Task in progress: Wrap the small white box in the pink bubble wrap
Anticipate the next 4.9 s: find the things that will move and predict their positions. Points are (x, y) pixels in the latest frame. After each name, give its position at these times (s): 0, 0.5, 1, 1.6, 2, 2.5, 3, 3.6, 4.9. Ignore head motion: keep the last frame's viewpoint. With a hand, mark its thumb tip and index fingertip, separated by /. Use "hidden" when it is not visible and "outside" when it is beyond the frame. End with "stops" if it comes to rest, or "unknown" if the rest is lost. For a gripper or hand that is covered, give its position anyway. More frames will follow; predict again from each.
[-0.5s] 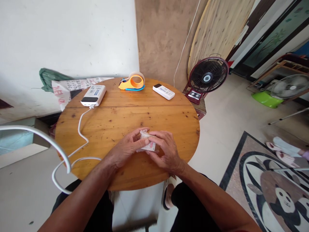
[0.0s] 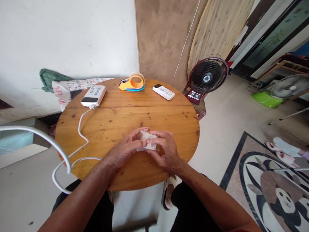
left hand: (148, 142)/(150, 129) (145, 142)/(149, 128) (145, 139)/(149, 129) (148, 139)/(150, 129) (149, 140)/(150, 130) (149, 140)/(150, 130) (146, 133)/(150, 130) (152, 138)/(146, 125) (146, 140)/(144, 124)
right hand: (150, 149)/(151, 142) (151, 148)/(150, 143) (150, 148)/(148, 142) (149, 149)/(147, 138) (149, 150)/(151, 142) (149, 150)/(150, 142) (150, 150)/(152, 135) (148, 150)/(150, 137) (155, 145)/(155, 125)

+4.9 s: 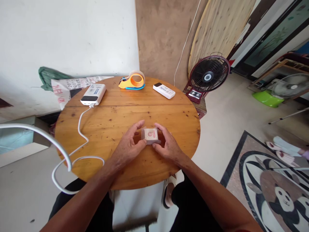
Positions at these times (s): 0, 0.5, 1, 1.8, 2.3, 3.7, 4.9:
small white box in pink bubble wrap: (151, 135) (151, 136) (150, 136) (150, 136) (150, 136) (150, 136) (147, 142)
left hand: (147, 139)/(145, 123) (147, 140)/(147, 124) (141, 139)/(142, 123) (143, 148)/(154, 133) (143, 140)/(148, 127) (145, 138)/(146, 127) (144, 133)/(144, 128)

